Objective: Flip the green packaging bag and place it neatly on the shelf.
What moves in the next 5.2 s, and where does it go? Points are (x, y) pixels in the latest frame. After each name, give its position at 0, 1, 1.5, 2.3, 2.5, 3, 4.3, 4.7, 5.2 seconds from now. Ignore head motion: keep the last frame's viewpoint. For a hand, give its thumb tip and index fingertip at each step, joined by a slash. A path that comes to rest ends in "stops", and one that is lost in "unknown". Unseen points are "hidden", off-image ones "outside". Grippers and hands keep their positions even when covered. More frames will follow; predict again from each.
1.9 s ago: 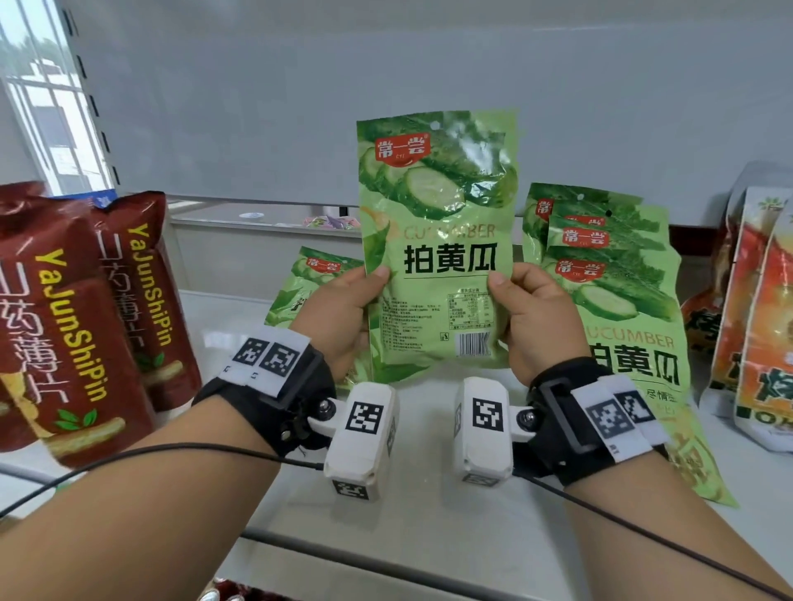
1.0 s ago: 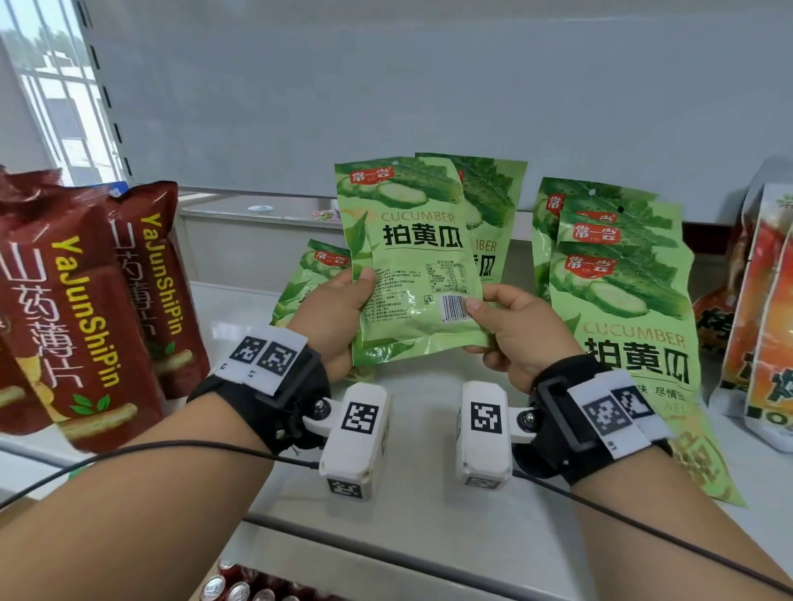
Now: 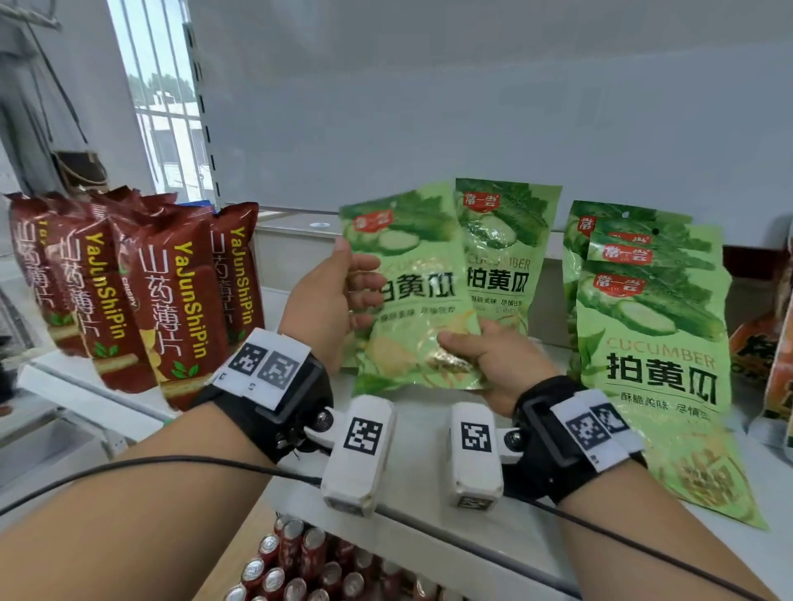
green cucumber snack bag: (411, 291) (407, 347) stops
green cucumber snack bag: (502, 258) (489, 253) (503, 210) (489, 247) (476, 253) (456, 254) (445, 236) (439, 201) (487, 220)
left hand: (341, 237)/(378, 263) (414, 225)/(426, 239) (453, 200)/(440, 197) (445, 186)/(443, 199) (434, 192)/(430, 202) (418, 231)/(425, 231) (419, 270)/(425, 269) (412, 256)/(413, 254) (426, 246)/(423, 237)
right hand: (434, 341)/(438, 329) (507, 265)/(528, 269) (559, 204)/(549, 214) (543, 196)/(530, 202) (525, 227)/(516, 234) (499, 280)/(488, 275) (457, 330)/(468, 303) (473, 296)/(503, 277) (480, 301)/(481, 280)

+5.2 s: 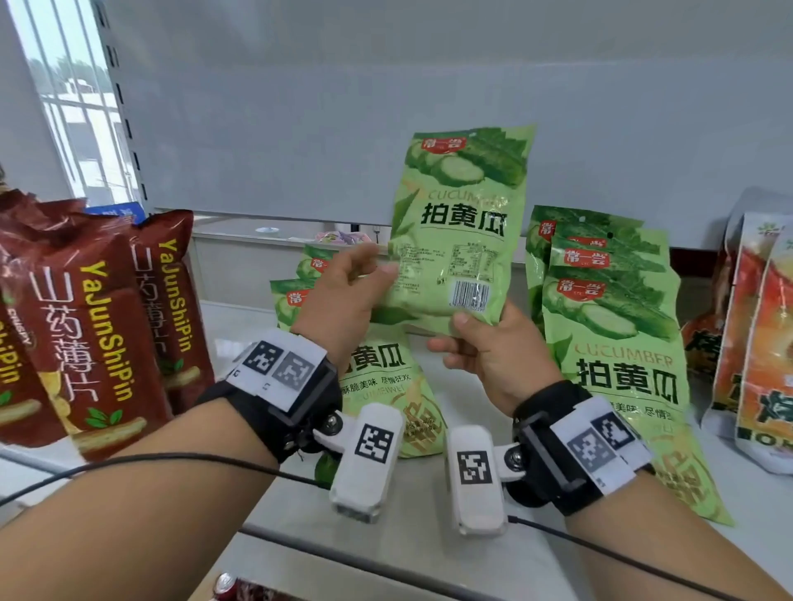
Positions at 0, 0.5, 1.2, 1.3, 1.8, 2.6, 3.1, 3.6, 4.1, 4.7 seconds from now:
green cucumber snack bag: (458, 229) (456, 234) (450, 278) (447, 275) (470, 294) (472, 307) (465, 267) (401, 393) stops
green cucumber snack bag: (619, 378) (619, 378) (619, 378) (619, 378) (619, 378) (619, 378) (619, 378) (619, 378) (619, 378) (694, 389)
left hand: (392, 257)/(388, 247) (387, 298)/(382, 267) (407, 293)/(411, 263) (403, 290)/(409, 262) (414, 301)/(427, 274) (432, 302)/(437, 298) (394, 214)/(454, 245) (378, 226)/(429, 263) (489, 268)/(508, 300) (577, 299)/(574, 306)
right hand: (451, 313)/(451, 291) (456, 296)/(453, 290) (461, 309)/(469, 281) (464, 304)/(469, 281) (516, 273)/(508, 263) (522, 273)/(515, 265) (426, 320)/(452, 281) (472, 323)/(483, 304) (608, 311)/(620, 298) (698, 333)/(692, 332)

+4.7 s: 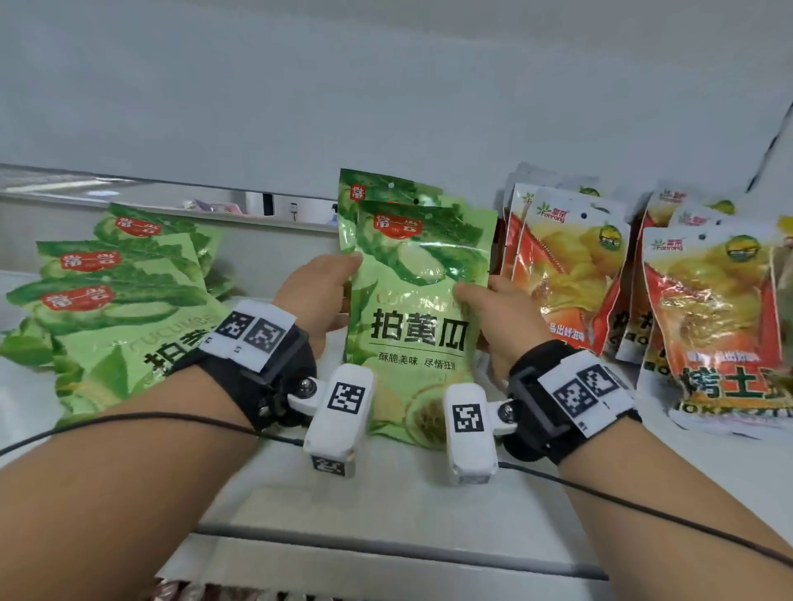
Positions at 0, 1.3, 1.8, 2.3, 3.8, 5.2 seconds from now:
green cucumber snack bag: (415, 325) (392, 287) (394, 275) (386, 244) (427, 290) (591, 327)
left hand: (357, 254)/(364, 263) (368, 264)/(372, 267) (380, 286)/(385, 284) (383, 300)/(384, 286) (389, 286)/(405, 265) (436, 258)/(437, 238)
right hand: (453, 282)/(456, 283) (439, 251)/(437, 253) (432, 288)/(431, 281) (404, 330)/(419, 288) (454, 285)/(463, 248) (625, 297)/(625, 273)

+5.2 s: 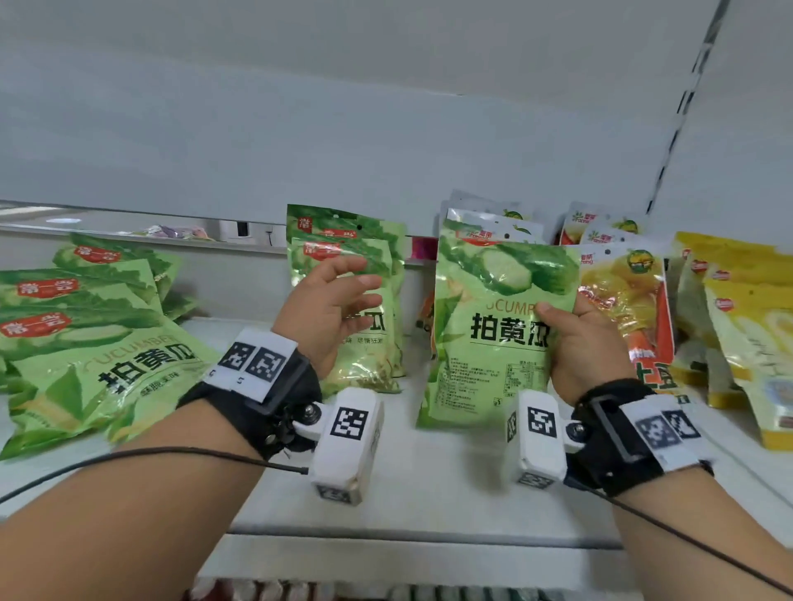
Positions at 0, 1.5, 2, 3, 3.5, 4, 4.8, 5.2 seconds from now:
green cucumber snack bag: (498, 332) (538, 341) stops
green cucumber snack bag: (353, 316) (353, 310) (344, 271) (357, 273) (352, 287) (347, 305) (376, 291) (347, 292)
left hand: (368, 278)/(367, 261) (295, 287)/(311, 291) (313, 301)/(320, 304) (334, 353)/(333, 315) (326, 317)/(332, 309) (291, 284)/(317, 293) (311, 256)/(318, 261) (292, 275)/(295, 275)
right hand: (532, 306)/(529, 286) (377, 324)/(368, 319) (358, 337)/(359, 327) (368, 324)/(369, 323) (374, 319)/(370, 319) (380, 306)/(374, 311) (392, 283)/(391, 283) (373, 297)/(366, 294)

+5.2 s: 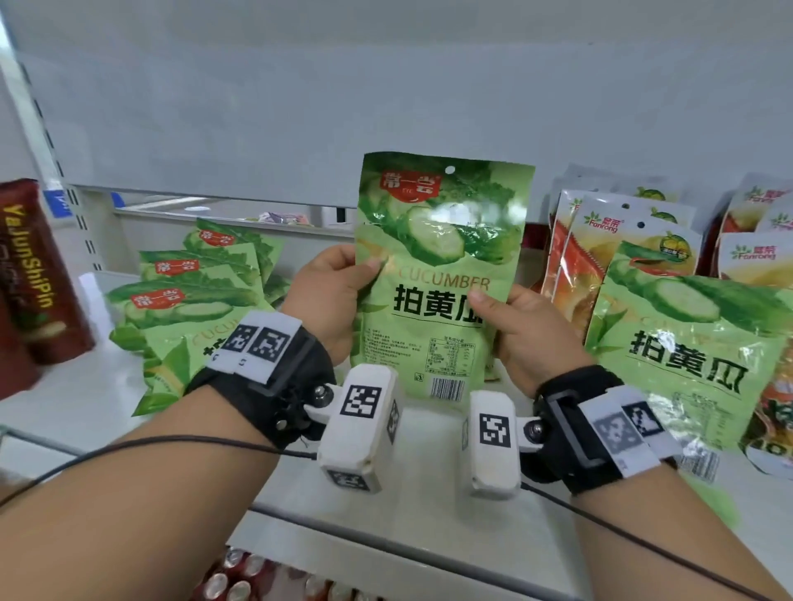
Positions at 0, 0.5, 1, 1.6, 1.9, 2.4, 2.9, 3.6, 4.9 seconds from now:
green cucumber snack bag: (679, 359) (679, 359) (679, 359) (701, 387) outside hidden hidden hidden hidden
green cucumber snack bag: (434, 283) (432, 287) (462, 279) (584, 321) (704, 354) hidden hidden hidden hidden
left hand: (377, 262)/(380, 262) (373, 272)/(385, 253) (390, 285)/(400, 263) (508, 306)/(517, 296) (600, 335)/(613, 329) unknown
right hand: (464, 291)/(456, 286) (466, 290)/(457, 283) (502, 278)/(496, 274) (773, 385)/(756, 387) outside unknown

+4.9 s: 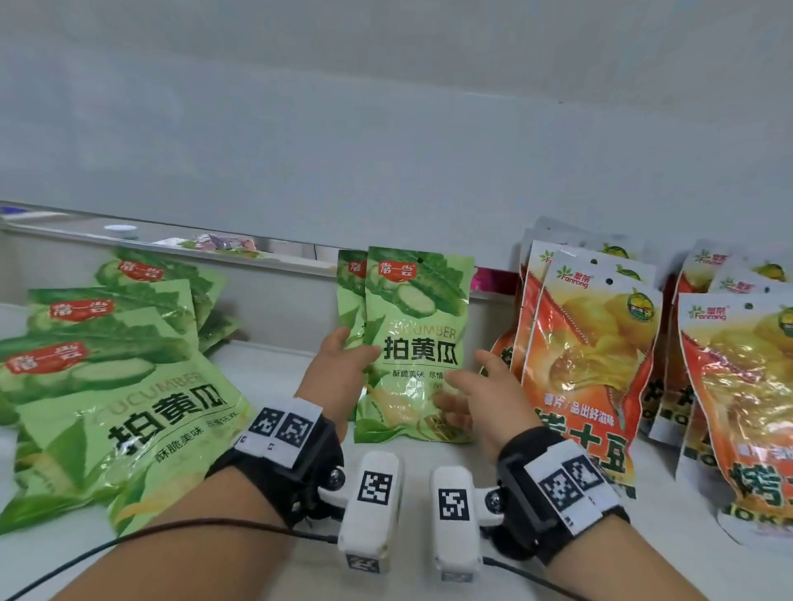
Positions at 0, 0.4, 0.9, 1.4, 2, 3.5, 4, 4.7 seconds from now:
green cucumber snack bag: (415, 347) (420, 346) (445, 360) (420, 358) (415, 355) (415, 328) (418, 327) (453, 341)
left hand: (374, 345)/(350, 323) (365, 329)/(375, 334) (385, 346)/(397, 315) (359, 279)/(376, 278) (379, 319)/(390, 320) (406, 412)/(392, 351) (401, 401)/(396, 345) (405, 343)/(439, 364)
right hand: (441, 373)/(466, 346) (458, 342)/(458, 356) (497, 294)/(482, 292) (483, 301)/(467, 305) (459, 352)/(455, 339) (455, 360)/(446, 365) (468, 348)/(454, 367) (418, 385)/(427, 356)

